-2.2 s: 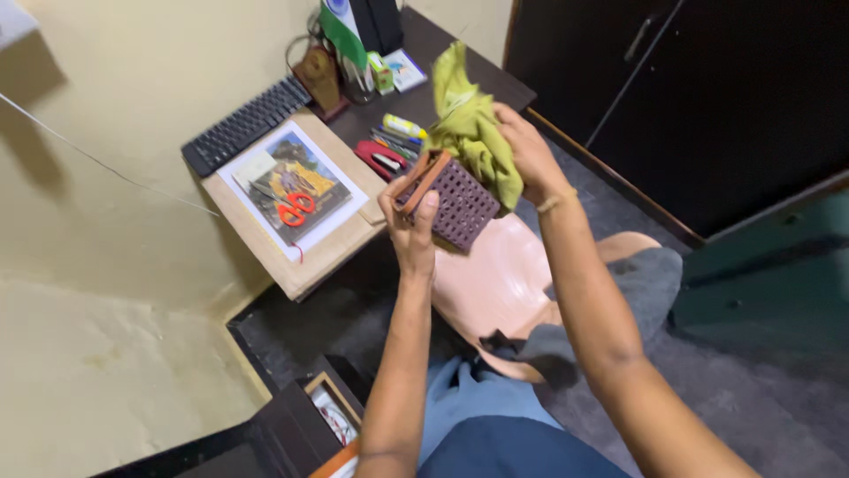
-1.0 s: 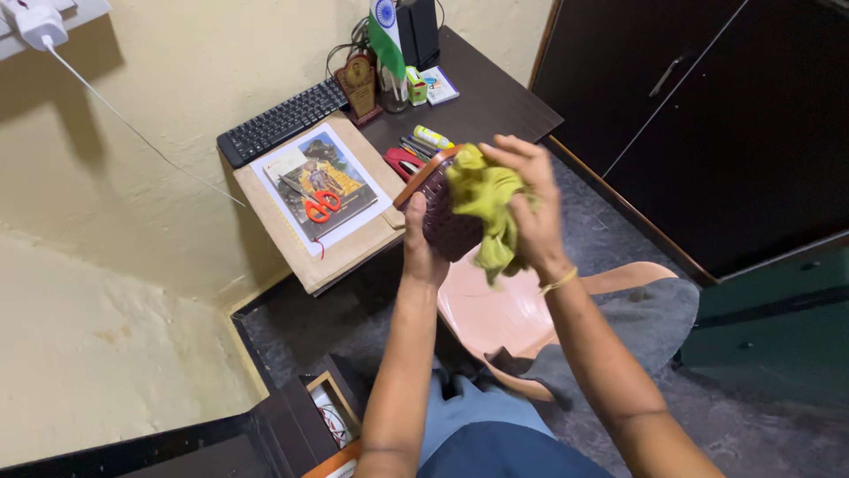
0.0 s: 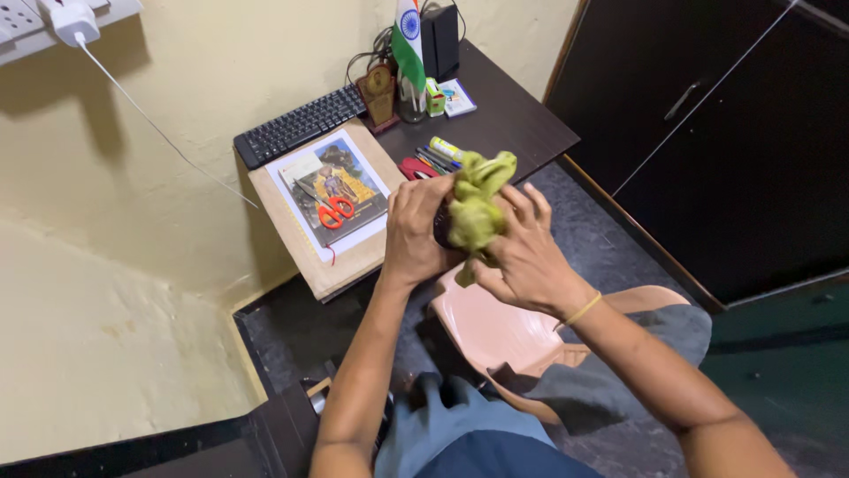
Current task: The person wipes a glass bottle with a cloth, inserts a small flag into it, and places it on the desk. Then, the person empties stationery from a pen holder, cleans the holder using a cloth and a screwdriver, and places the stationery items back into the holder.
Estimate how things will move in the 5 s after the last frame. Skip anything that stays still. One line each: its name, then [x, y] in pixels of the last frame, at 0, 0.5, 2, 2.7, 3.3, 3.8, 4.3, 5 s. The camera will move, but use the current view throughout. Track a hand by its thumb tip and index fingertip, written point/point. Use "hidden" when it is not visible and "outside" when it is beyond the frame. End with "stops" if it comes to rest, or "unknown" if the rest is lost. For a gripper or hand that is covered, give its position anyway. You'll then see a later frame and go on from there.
brown perforated pen holder: [444, 223] hidden [447, 196] [433, 172] [472, 198] [469, 196] [460, 197] [449, 208]
green cloth: [478, 206] [476, 215] [495, 207] [464, 191] [470, 196] [494, 207] [518, 219] hidden
left hand: [475, 242]/[454, 178] [483, 228]/[457, 185] [453, 218]/[441, 174] [465, 212]/[409, 160] [461, 228]/[466, 170] [470, 236]/[485, 170] [449, 257]/[425, 155] [443, 227]/[420, 167]
right hand: [472, 270]/[473, 226] [487, 211]/[503, 142] [501, 225]/[509, 195] [473, 225]/[490, 162] [475, 232]/[470, 218] [454, 271]/[447, 208] [474, 243]/[473, 182] [449, 253]/[446, 207]

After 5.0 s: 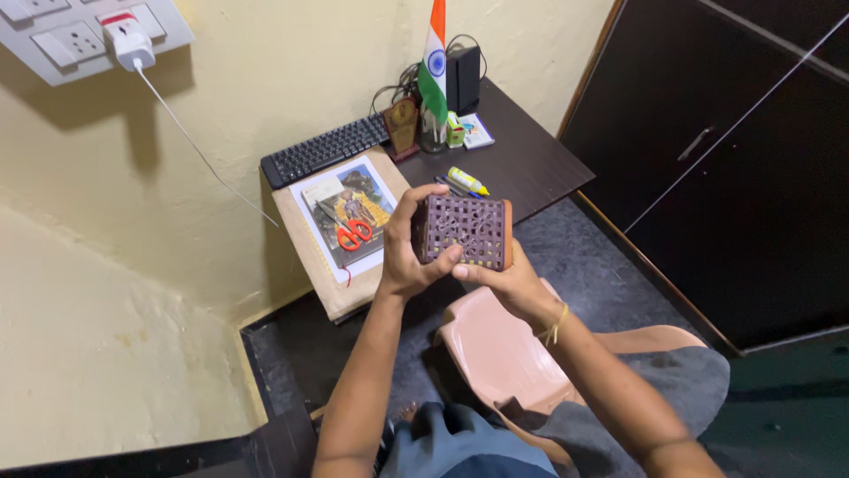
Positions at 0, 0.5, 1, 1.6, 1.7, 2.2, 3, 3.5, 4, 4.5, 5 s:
brown perforated pen holder: [466, 232] [468, 246] [431, 227] [424, 230] [425, 232] [365, 235] [405, 241] [412, 234] [371, 234] [379, 234] [435, 215]
green cloth: hidden hidden [469, 262] [500, 254] [505, 253] [529, 247] [448, 286] [466, 285] [543, 253] [430, 294] [485, 240]
left hand: [460, 250]/[441, 191] [465, 267]/[451, 205] [408, 218]/[414, 183] [399, 220]/[405, 195] [403, 224]/[405, 199] [319, 229]/[336, 211] [344, 227]/[385, 201] [359, 218]/[390, 194] [313, 227]/[350, 199] [321, 229]/[353, 195] [416, 243]/[439, 220]
right hand: [462, 275]/[461, 231] [464, 305]/[449, 258] [466, 279]/[450, 246] [458, 253]/[452, 230] [456, 251]/[457, 236] [595, 194]/[581, 188] [471, 265]/[470, 252] [442, 263]/[446, 246] [572, 194]/[582, 203] [453, 296]/[438, 273] [444, 256]/[471, 213]

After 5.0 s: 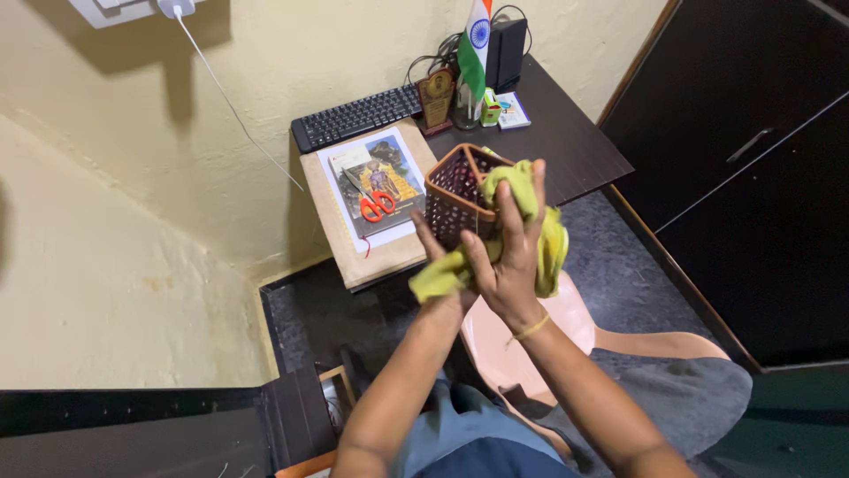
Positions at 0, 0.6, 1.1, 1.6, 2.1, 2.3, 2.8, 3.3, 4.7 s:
brown perforated pen holder: [464, 195] [459, 196] [436, 195] [441, 179] [451, 179] [452, 184] [453, 184] [484, 201] [564, 182]
green cloth: [517, 226] [510, 274] [560, 227] [501, 264] [484, 253] [543, 213] [552, 239] [550, 197] [589, 243]
left hand: [442, 222]/[467, 201] [407, 215]/[418, 180] [395, 200]/[444, 186] [393, 193]/[432, 169] [441, 191]/[489, 191] [444, 197]/[487, 191] [456, 209]/[458, 183] [475, 209]/[517, 202] [546, 251]/[510, 208]
right hand: [472, 239]/[506, 196] [506, 228]/[536, 220] [584, 166]/[598, 174] [535, 258]/[524, 234] [509, 259]/[506, 239] [570, 213]/[572, 196] [595, 217]/[585, 198] [585, 150]/[564, 154] [555, 230]/[620, 164]

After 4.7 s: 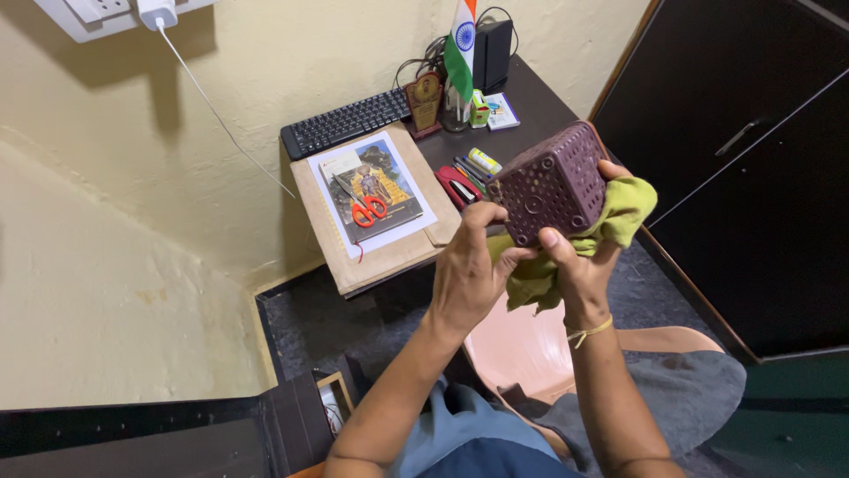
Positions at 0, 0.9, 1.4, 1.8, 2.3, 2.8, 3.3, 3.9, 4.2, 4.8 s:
brown perforated pen holder: [550, 186] [540, 192] [541, 191] [539, 195] [539, 205] [532, 201] [534, 204] [527, 209] [514, 218] [475, 233]
green cloth: [577, 246] [543, 263] [537, 266] [539, 267] [525, 279] [532, 274] [533, 276] [520, 285] [527, 291] [519, 286]
left hand: [535, 254]/[498, 212] [501, 221]/[487, 184] [496, 219]/[478, 197] [484, 227]/[492, 217] [496, 238]/[497, 224] [493, 231]/[491, 181] [489, 215]/[487, 194] [478, 237]/[485, 204] [464, 254]/[461, 248] [498, 275]/[454, 185]
right hand: [542, 234]/[605, 166] [549, 237]/[594, 171] [555, 238]/[591, 169] [540, 241]/[589, 169] [562, 238]/[570, 172] [543, 245]/[583, 176] [535, 252]/[585, 184] [553, 240]/[567, 176] [554, 239]/[533, 178] [517, 213]/[492, 162]

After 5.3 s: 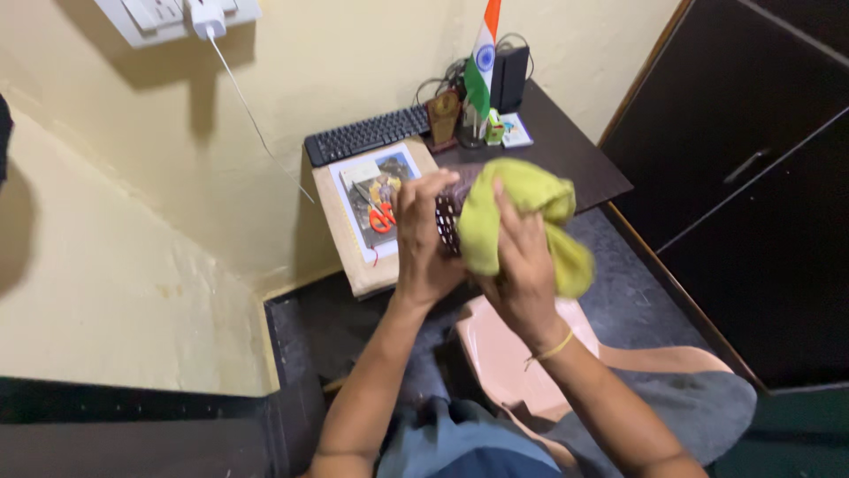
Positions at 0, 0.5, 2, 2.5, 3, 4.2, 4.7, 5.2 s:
brown perforated pen holder: [454, 212] [456, 207] [463, 226] [466, 238] [463, 204] [432, 204] [440, 297] [422, 241]
green cloth: [521, 219] [541, 258] [521, 301] [473, 309] [471, 305] [453, 293] [483, 303] [407, 256]
left hand: [494, 234]/[451, 178] [481, 242]/[425, 181] [469, 267]/[450, 193] [461, 257]/[455, 201] [475, 229]/[434, 178] [456, 230]/[400, 178] [436, 339]/[430, 257] [434, 270]/[407, 222]
right hand: [461, 258]/[482, 205] [539, 256]/[560, 230] [516, 252]/[523, 218] [481, 281]/[469, 264] [477, 261]/[468, 250] [468, 252]/[461, 239] [461, 249]/[462, 252] [483, 214]/[481, 211]

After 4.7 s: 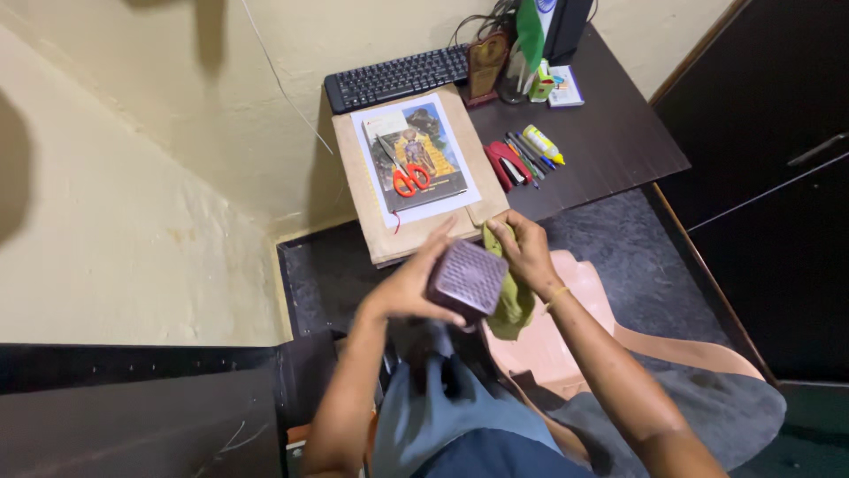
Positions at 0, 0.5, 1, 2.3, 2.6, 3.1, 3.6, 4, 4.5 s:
brown perforated pen holder: [466, 280] [451, 216] [449, 159] [558, 224] [589, 250] [619, 278] [623, 279] [622, 260] [606, 241]
green cloth: [509, 285] [433, 232] [438, 223] [495, 168] [528, 189] [560, 209] [561, 215] [557, 201] [538, 184]
green-handled screwdriver: [528, 157] [528, 157] [526, 152] [684, 321] [733, 363] [801, 467] outside outside [735, 446]
left hand: [457, 325]/[458, 235] [463, 251]/[436, 191] [474, 189]/[427, 148] [563, 242]/[522, 183] [595, 262]/[559, 205] [626, 293]/[586, 233] [634, 300]/[585, 237] [630, 293]/[579, 218] [618, 272]/[558, 201]
right hand: [491, 224]/[491, 226] [518, 184]/[516, 180] [534, 177]/[537, 169] [612, 267]/[613, 257] [643, 294]/[665, 298] [676, 377]/[688, 374] [662, 390]/[668, 392] [655, 378]/[661, 380] [636, 344]/[645, 345]

